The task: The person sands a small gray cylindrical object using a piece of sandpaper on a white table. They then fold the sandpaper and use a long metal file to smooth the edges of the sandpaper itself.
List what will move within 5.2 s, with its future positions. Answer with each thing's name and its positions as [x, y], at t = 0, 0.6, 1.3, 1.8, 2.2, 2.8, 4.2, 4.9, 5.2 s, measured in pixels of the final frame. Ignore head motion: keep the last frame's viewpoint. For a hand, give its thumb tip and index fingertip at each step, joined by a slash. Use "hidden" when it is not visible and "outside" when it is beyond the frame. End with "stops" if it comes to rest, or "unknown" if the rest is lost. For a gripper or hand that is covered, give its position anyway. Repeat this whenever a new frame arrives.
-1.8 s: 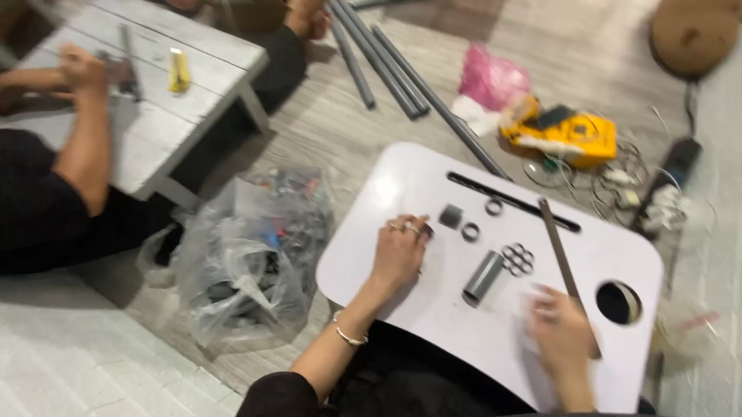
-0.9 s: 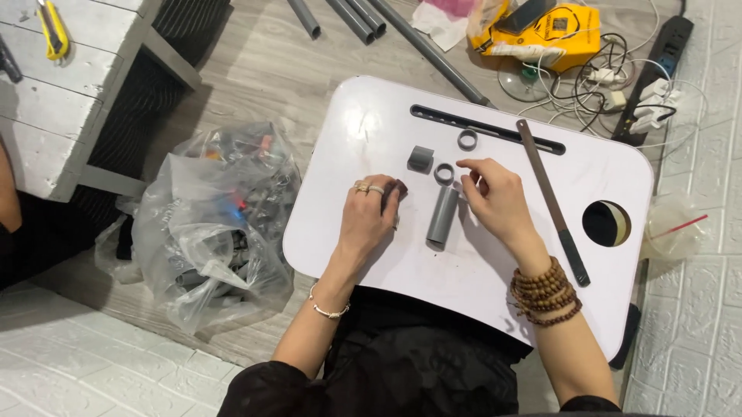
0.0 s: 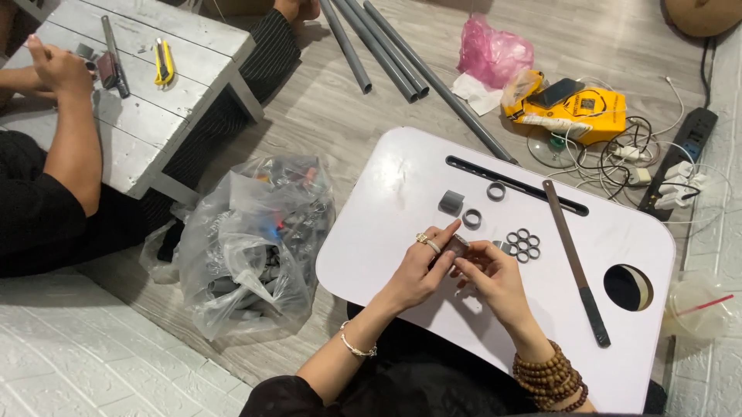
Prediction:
reddish-brown sandpaper: [456, 249] [458, 268] [445, 253] [442, 246] [451, 248] [447, 247] [443, 243] [454, 253] [449, 252]
small gray pipe ring: [472, 219] [472, 219] [472, 219] [472, 219] [472, 219] [482, 218] [497, 244] [490, 268] [486, 267]
left hand: [452, 255]/[463, 222] [455, 269]/[446, 253] [424, 254]/[419, 238] [406, 239]/[397, 213] [439, 248]/[430, 217] [464, 270]/[445, 225] [465, 276]/[459, 231] [476, 291]/[468, 244] [473, 286]/[465, 239]
right hand: [458, 264]/[458, 251] [464, 268]/[468, 249] [477, 249]/[484, 231] [481, 251]/[487, 239] [476, 261]/[482, 256] [486, 228]/[482, 205] [499, 258]/[495, 224] [487, 280]/[488, 251] [484, 280]/[488, 262]

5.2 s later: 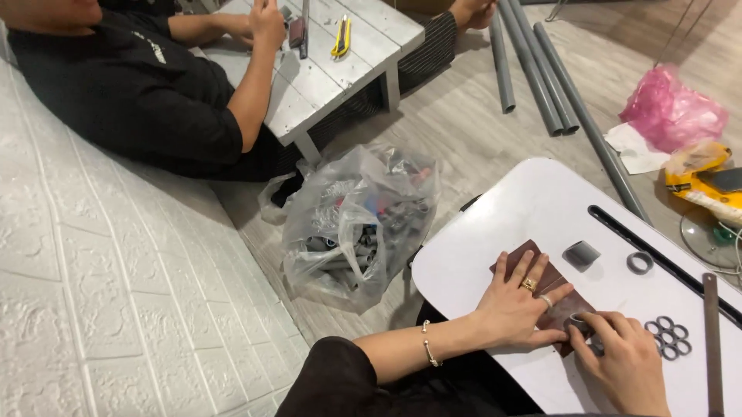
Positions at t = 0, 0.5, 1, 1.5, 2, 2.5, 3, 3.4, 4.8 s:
small gray pipe ring: [579, 323] [576, 313] [609, 324] [673, 342] [669, 338] [630, 321] [646, 340] [647, 346] [584, 318]
right hand: [573, 335]/[584, 319] [569, 328]/[583, 300] [614, 337]/[612, 309] [651, 341]/[659, 319] [649, 336]/[653, 316] [617, 320]/[629, 301] [626, 333]/[630, 325] [628, 341]/[626, 330] [566, 325]/[580, 317]

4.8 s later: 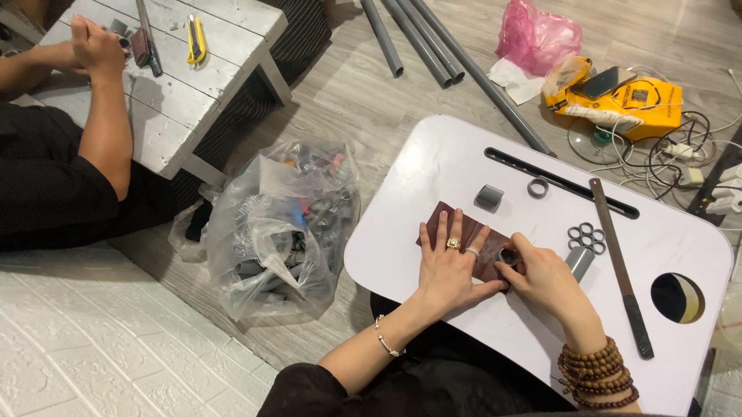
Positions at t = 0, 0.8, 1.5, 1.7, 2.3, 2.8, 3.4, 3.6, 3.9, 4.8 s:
right hand: [499, 266]/[510, 254] [492, 272]/[509, 259] [490, 268]/[511, 263] [498, 255]/[519, 250] [490, 271]/[509, 262] [495, 251]/[514, 247] [496, 267]/[511, 258] [501, 258]/[518, 249] [501, 269]/[515, 260] [497, 257]/[516, 248]

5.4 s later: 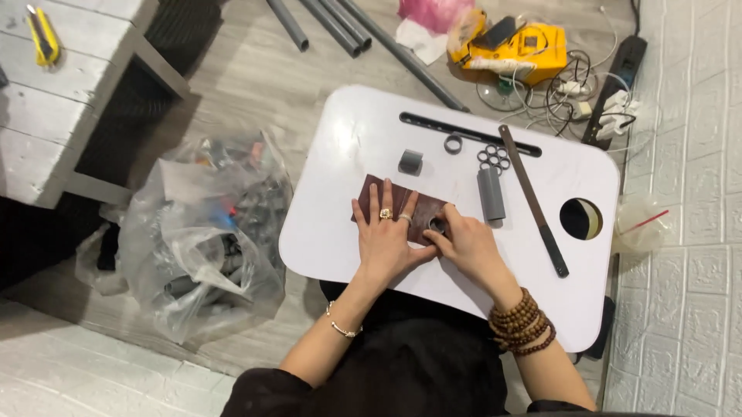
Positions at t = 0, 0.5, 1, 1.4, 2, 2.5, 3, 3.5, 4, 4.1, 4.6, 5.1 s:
right hand: [428, 233]/[442, 222] [431, 238]/[443, 224] [429, 226]/[440, 210] [431, 226]/[435, 209] [427, 222]/[430, 205] [424, 233]/[431, 218] [424, 227]/[431, 213] [423, 232]/[434, 220] [414, 227]/[435, 220] [413, 235]/[433, 229] [425, 218]/[440, 212] [425, 225]/[439, 215]

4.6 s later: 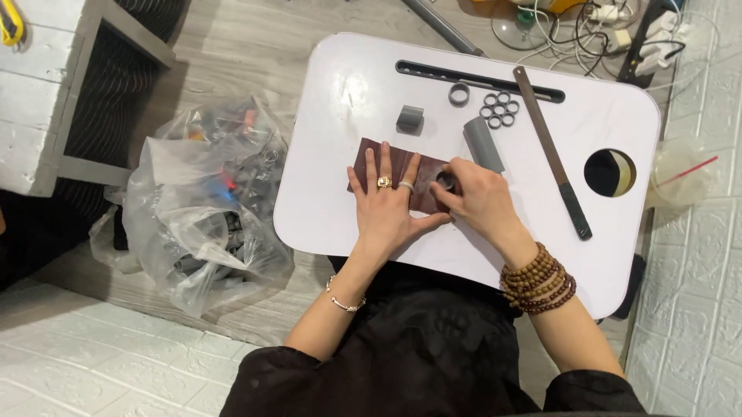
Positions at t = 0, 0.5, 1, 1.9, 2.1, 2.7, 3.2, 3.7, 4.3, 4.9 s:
small gray pipe ring: [445, 182] [443, 186] [438, 189] [439, 188] [436, 195] [435, 192] [444, 182] [442, 194] [442, 193] [439, 189]
left hand: [449, 221]/[415, 153] [442, 213]/[415, 149] [441, 219]/[413, 151] [442, 219]/[412, 154] [437, 216]/[411, 151] [437, 214]/[409, 151] [444, 221]/[411, 157] [438, 224]/[412, 161] [437, 222]/[412, 157] [436, 215]/[411, 152]
right hand: [429, 185]/[446, 175] [430, 191]/[446, 179] [427, 197]/[437, 180] [428, 194]/[438, 177] [423, 202]/[437, 188] [420, 200]/[433, 182] [426, 187]/[445, 177] [422, 200]/[444, 189] [427, 199]/[444, 187] [424, 197]/[441, 182]

